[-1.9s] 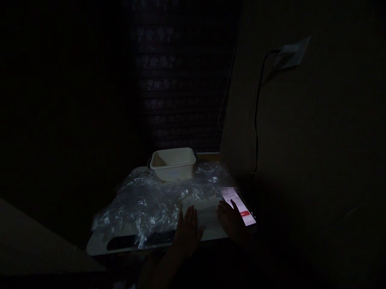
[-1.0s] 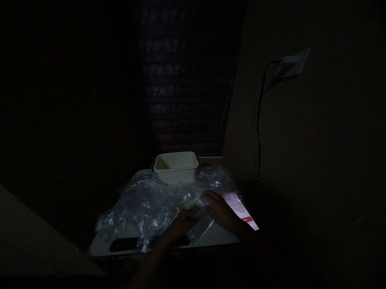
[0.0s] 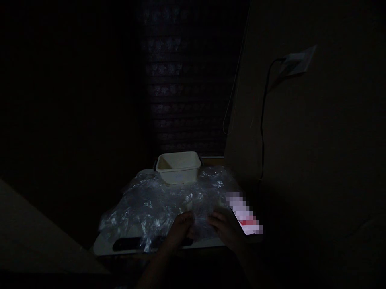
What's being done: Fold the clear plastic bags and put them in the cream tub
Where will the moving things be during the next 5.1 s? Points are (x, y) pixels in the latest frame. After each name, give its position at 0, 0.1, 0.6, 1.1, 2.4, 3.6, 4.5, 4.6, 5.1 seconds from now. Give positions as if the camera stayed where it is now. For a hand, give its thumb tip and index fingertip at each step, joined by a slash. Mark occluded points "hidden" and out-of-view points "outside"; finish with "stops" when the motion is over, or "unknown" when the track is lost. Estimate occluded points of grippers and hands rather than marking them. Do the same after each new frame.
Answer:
clear plastic bag: (201, 223) (202, 224) (207, 222) (204, 221) (208, 224) (206, 237) (201, 194) (201, 184) (192, 169)
left hand: (196, 219)/(198, 221) (195, 219)/(197, 220) (197, 223)/(201, 211) (211, 243)/(209, 219) (213, 252)/(207, 221) (203, 249)/(207, 237) (174, 181)/(175, 180) (162, 169)/(162, 166) (160, 168)/(158, 164)
right hand: (207, 219)/(206, 218) (209, 219)/(208, 219) (219, 213)/(213, 208) (202, 232)/(200, 216) (212, 232)/(209, 215) (216, 255)/(206, 232) (201, 191)/(202, 193) (201, 183)/(202, 185) (194, 169)/(195, 171)

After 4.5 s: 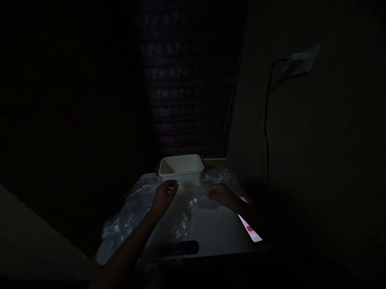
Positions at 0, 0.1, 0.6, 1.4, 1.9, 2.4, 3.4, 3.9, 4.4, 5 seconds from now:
clear plastic bag: (206, 200) (205, 190) (195, 174) (176, 185) (178, 174) hidden hidden hidden hidden hidden
clear plastic bag: hidden hidden hidden hidden hidden (208, 193) (206, 198) (203, 216) (199, 224) (203, 225)
left hand: (177, 186)/(178, 185) (165, 175)/(164, 171) (162, 173)/(161, 169) (162, 191)/(155, 176) (161, 178)/(160, 171) (165, 175)/(163, 168) (196, 198)/(195, 188) (202, 202)/(199, 207) (190, 208)/(186, 215) (192, 212)/(189, 214)
right hand: (206, 196)/(206, 199) (205, 188)/(205, 190) (197, 173)/(198, 175) (173, 182)/(172, 180) (185, 169)/(181, 168) (217, 192)/(214, 189) (209, 192)/(207, 194) (206, 217)/(203, 211) (211, 214)/(209, 217) (223, 211)/(220, 195)

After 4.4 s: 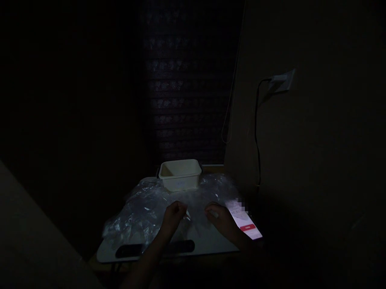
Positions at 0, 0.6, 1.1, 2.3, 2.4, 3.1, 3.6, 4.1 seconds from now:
clear plastic bag: (195, 221) (199, 222) (196, 224) (219, 233) (219, 232) (213, 234) (207, 231) (207, 229)
left hand: (188, 206)/(184, 213) (190, 211)/(187, 212) (187, 210)/(184, 212) (215, 247)/(217, 232) (216, 254)/(216, 237) (211, 252)/(213, 237) (220, 263)/(214, 240) (221, 261)/(213, 240)
right hand: (207, 212)/(205, 215) (218, 210)/(215, 196) (210, 224)/(201, 215) (242, 212)/(233, 203) (235, 227)/(226, 220) (220, 242)/(213, 230) (203, 215)/(203, 218) (199, 214)/(199, 217)

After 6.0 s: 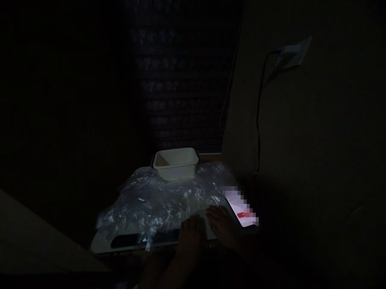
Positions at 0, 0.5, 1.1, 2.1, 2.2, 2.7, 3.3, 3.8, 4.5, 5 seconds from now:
clear plastic bag: (204, 221) (204, 220) (204, 221) (208, 227) (209, 227) (208, 233) (208, 230) (210, 236) (208, 224) (207, 220)
left hand: (200, 231)/(202, 220) (203, 233)/(200, 220) (204, 232)/(200, 221) (185, 243)/(203, 229) (187, 242)/(203, 229) (190, 237)/(199, 228) (191, 244)/(200, 232) (192, 234)/(198, 228) (194, 216)/(196, 224) (190, 216)/(191, 212)
right hand: (211, 222)/(203, 217) (209, 212)/(206, 210) (206, 210)/(202, 206) (229, 242)/(216, 233) (227, 241)/(216, 234) (227, 236)/(220, 232) (227, 241)/(218, 233) (226, 234)/(221, 230) (224, 221)/(219, 220) (223, 217)/(222, 222)

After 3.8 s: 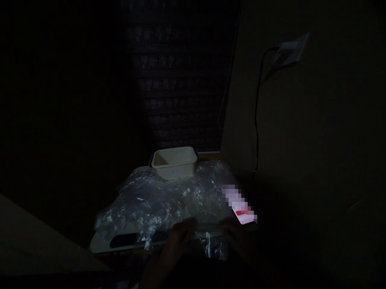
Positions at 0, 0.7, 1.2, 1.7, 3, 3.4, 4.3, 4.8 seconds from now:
clear plastic bag: (209, 234) (207, 222) (206, 218) (207, 217) (205, 213) (201, 212) stops
left hand: (191, 232)/(197, 227) (193, 214)/(195, 223) (189, 215)/(190, 211) (199, 235)/(202, 220) (206, 226)/(202, 210) (205, 224)/(194, 208) stops
right hand: (225, 232)/(219, 228) (223, 219)/(218, 218) (222, 215)/(220, 220) (221, 215)/(220, 220) (210, 219)/(207, 206) (206, 219)/(206, 204) stops

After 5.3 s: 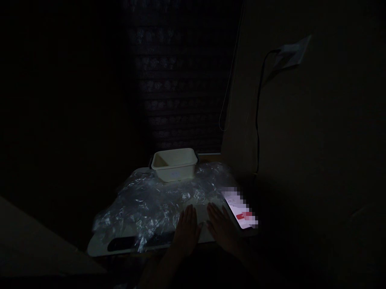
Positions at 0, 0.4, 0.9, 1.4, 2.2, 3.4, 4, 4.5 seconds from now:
clear plastic bag: (202, 218) (203, 217) (203, 218) (206, 218) (201, 227) (206, 219) (200, 218) (202, 219)
left hand: (201, 226)/(196, 210) (200, 224)/(195, 208) (209, 243)/(215, 235) (195, 208)/(199, 207) (192, 217)/(194, 220) (191, 219)/(194, 208) (204, 233)/(201, 213) (204, 231)/(197, 213)
right hand: (208, 223)/(206, 208) (210, 220)/(210, 205) (219, 220)/(219, 203) (227, 204)/(212, 204) (214, 213)/(211, 218) (220, 208)/(217, 200) (195, 226)/(193, 211) (207, 225)/(208, 209)

